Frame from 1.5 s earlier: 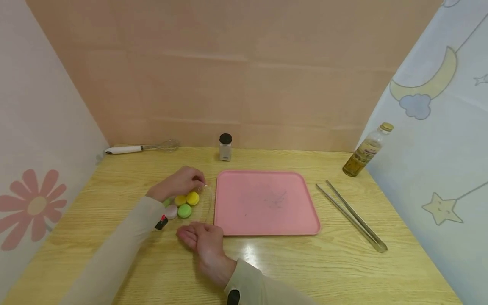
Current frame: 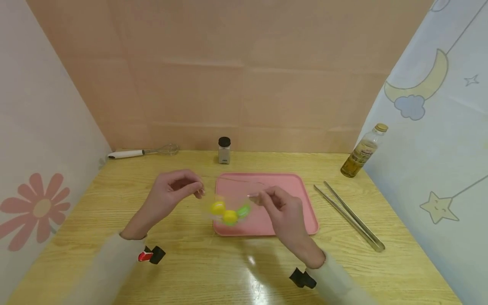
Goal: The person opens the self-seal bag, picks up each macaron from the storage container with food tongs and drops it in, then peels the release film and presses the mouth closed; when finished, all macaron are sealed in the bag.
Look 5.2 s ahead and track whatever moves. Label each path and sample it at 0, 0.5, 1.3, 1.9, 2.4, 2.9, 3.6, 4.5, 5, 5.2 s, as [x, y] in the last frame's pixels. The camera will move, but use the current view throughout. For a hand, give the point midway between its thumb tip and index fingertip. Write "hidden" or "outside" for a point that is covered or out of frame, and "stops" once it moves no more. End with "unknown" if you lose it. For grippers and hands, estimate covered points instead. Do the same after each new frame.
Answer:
clear self-seal bag of macarons: [230, 210] [252, 230] [255, 230] [254, 229] [253, 229] [250, 233] stops
left hand: [203, 188] [225, 210] [239, 206] [238, 207] [239, 208] [240, 209] [242, 209] stops
right hand: [261, 197] [279, 208] [289, 209] [290, 208] [288, 197] [243, 200] stops

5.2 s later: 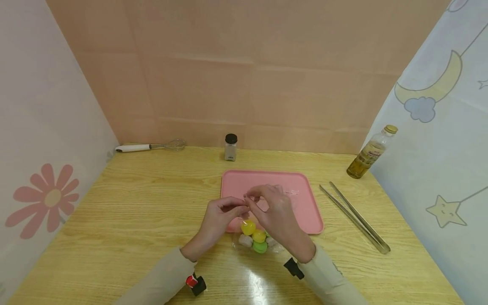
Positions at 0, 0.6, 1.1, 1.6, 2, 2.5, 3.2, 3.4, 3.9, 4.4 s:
thin release film strip: hidden hidden hidden hidden hidden [268, 194] [285, 189] [289, 188] [304, 186] [314, 189]
right hand: [249, 200] [249, 200] [251, 199] [254, 195] [259, 190] [272, 184] [293, 171] [301, 166] [321, 158] [344, 156]

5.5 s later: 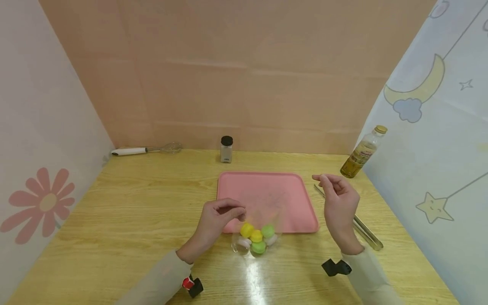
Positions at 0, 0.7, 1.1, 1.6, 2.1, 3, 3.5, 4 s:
left hand: [247, 212] [247, 212] [247, 212] [247, 212] [247, 212] [247, 211] [240, 207] [238, 205]
right hand: [326, 176] [323, 195] [321, 203] [325, 206] [326, 197] [287, 209] [295, 209] [295, 206]

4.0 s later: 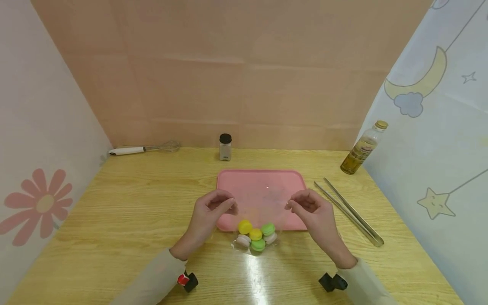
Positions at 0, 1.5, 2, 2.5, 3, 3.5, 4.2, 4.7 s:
right hand: [294, 203] [296, 207] [297, 210] stops

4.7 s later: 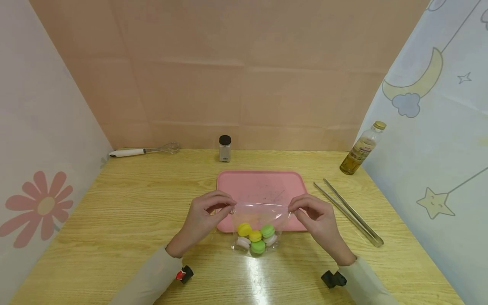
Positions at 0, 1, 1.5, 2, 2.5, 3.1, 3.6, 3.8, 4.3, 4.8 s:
clear self-seal bag of macarons: [257, 229] [257, 229] [257, 229] [257, 230] [257, 230] [257, 231] [257, 231] [258, 231] [256, 231] [248, 224]
left hand: [237, 211] [236, 207] [238, 205] [253, 209] [261, 213] [253, 217] [243, 215] [242, 215] [235, 213] [221, 209]
right hand: [298, 213] [295, 214] [294, 207] [278, 212] [267, 215] [273, 219] [287, 220] [291, 220] [294, 221] [286, 214]

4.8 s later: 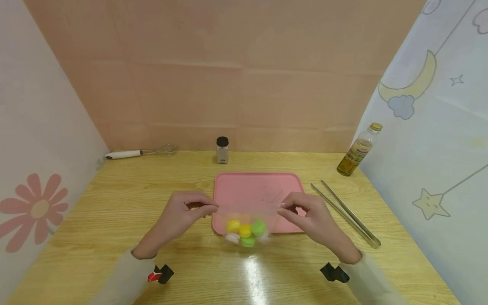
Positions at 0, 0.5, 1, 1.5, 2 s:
clear self-seal bag of macarons: [246, 226] [226, 218] [198, 222] [180, 228] [183, 211]
left hand: [219, 211] [193, 203] [162, 211] [146, 209] [159, 183]
right hand: [285, 216] [259, 207] [230, 212] [208, 212] [208, 185]

